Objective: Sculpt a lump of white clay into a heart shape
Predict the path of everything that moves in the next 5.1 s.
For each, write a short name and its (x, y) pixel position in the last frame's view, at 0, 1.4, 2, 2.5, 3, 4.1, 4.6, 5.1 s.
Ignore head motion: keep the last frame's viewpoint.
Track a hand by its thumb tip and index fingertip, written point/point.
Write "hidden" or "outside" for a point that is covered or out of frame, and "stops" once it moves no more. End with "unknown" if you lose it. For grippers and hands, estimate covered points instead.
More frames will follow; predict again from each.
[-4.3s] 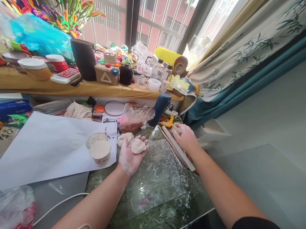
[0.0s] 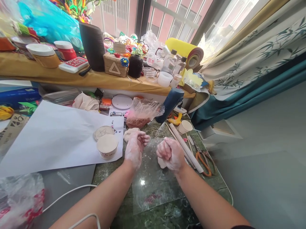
left hand: (139, 129)/(143, 135) (139, 129)/(143, 135) (142, 130)/(143, 134) (142, 130)/(144, 136) (143, 131)/(144, 136) (147, 131)/(146, 137) (149, 134)/(148, 138) (149, 134)/(147, 138)
right hand: (158, 139)/(165, 156) (168, 141)/(176, 158) (159, 149)/(167, 168) (159, 149)/(166, 167) (165, 150)/(172, 169) (160, 173)/(164, 150) (162, 173)/(159, 154) (158, 170)/(157, 153)

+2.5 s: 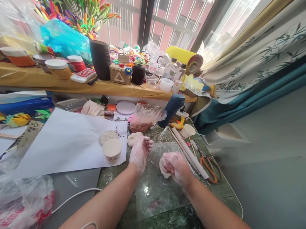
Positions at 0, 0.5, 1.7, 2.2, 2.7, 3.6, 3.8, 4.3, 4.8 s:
flattened lump of white clay: (165, 168) (167, 166) (167, 166) (166, 167) (164, 167) (163, 171) (163, 172) (161, 170) (163, 162)
left hand: (146, 134)/(148, 139) (147, 134)/(148, 140) (150, 135)/(149, 141) (153, 137)/(151, 142) stops
right hand: (163, 153)/(170, 171) (168, 154)/(176, 173) (165, 177)/(168, 153) (166, 177)/(163, 157) (162, 174)/(161, 156) (162, 182)/(160, 158) (162, 181)/(161, 159) (163, 183)/(152, 154) (160, 163)/(162, 149)

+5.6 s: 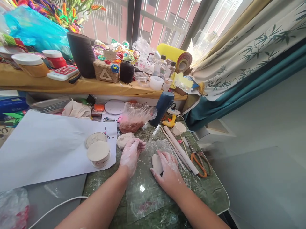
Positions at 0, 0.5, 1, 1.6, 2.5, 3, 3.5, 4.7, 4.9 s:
flattened lump of white clay: (157, 163) (156, 176) (152, 159) (154, 164) (150, 166) (152, 166) (155, 163) (155, 159) (155, 158)
left hand: (143, 139)/(141, 143) (142, 139)/(141, 143) (142, 139)/(141, 143) (142, 139)/(141, 143) (141, 139)/(140, 143) (141, 139)/(140, 143) (158, 163)/(157, 152) (157, 169)/(158, 153) (160, 168)/(158, 152)
right hand: (154, 168)/(157, 152) (157, 180)/(152, 164) (161, 162)/(155, 162) (163, 158)/(164, 163) (145, 146)/(152, 163) (154, 147)/(161, 167) (173, 154)/(170, 158) (164, 170)/(162, 158) (165, 168)/(161, 158)

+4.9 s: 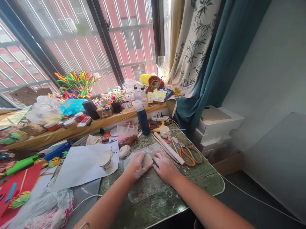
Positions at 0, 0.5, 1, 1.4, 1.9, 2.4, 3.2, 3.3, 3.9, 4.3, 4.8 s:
flattened lump of white clay: (148, 160) (148, 163) (148, 163) (148, 162) (148, 163) (148, 163) (145, 178) (144, 180) (144, 173) (142, 178) (146, 162)
left hand: (151, 167)/(148, 155) (149, 172)/(148, 156) (151, 168)/(149, 155) (147, 174)/(147, 155) (150, 175)/(149, 157) (150, 172)/(150, 156) (143, 183)/(152, 169) (143, 187)/(151, 171) (149, 184)/(147, 163) (142, 181)/(148, 169) (143, 164)/(146, 166)
right hand: (155, 166)/(152, 159) (159, 165)/(154, 156) (159, 166)/(154, 156) (154, 168)/(150, 158) (156, 166)/(151, 156) (158, 165)/(151, 157) (161, 166)/(153, 157) stops

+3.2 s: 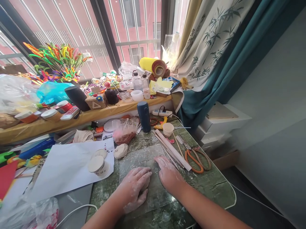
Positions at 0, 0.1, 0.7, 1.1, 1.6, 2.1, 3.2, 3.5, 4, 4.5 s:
flattened lump of white clay: (144, 185) (144, 188) (143, 179) (141, 185) (147, 168) (145, 171) hidden hidden hidden hidden
left hand: (143, 192)/(154, 176) (143, 197)/(152, 178) (149, 192)/(148, 168) (142, 190)/(149, 175) (143, 172)/(146, 174) (144, 180)/(146, 165) (157, 179)/(156, 157) (147, 159)/(142, 145) (150, 155)/(146, 141) (161, 175)/(159, 154)
right hand: (163, 171)/(154, 160) (163, 171)/(154, 160) (163, 172)/(154, 160) (163, 172)/(154, 160) (163, 172)/(154, 160) (162, 172)/(154, 160) (163, 171)/(154, 160) (163, 169)/(153, 160) (165, 170)/(157, 162) (166, 168)/(158, 154)

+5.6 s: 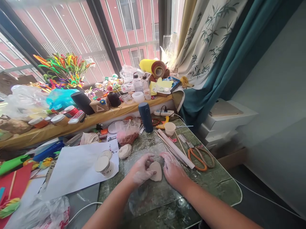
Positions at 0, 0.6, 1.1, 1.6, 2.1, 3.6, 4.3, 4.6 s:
flattened lump of white clay: (155, 171) (153, 170) (151, 173) (144, 169) (146, 167) stops
left hand: (155, 174)/(154, 157) (151, 173)/(151, 166) (146, 168)/(149, 167) (148, 184)/(147, 162) (149, 176)/(148, 161) (146, 174)/(148, 167) stops
right hand: (167, 166)/(159, 156) (158, 174)/(153, 171) (153, 187)/(150, 175) (160, 170)/(154, 162) (161, 169)/(155, 161) (159, 176)/(153, 171) (159, 172)/(153, 165) (158, 175)/(151, 168)

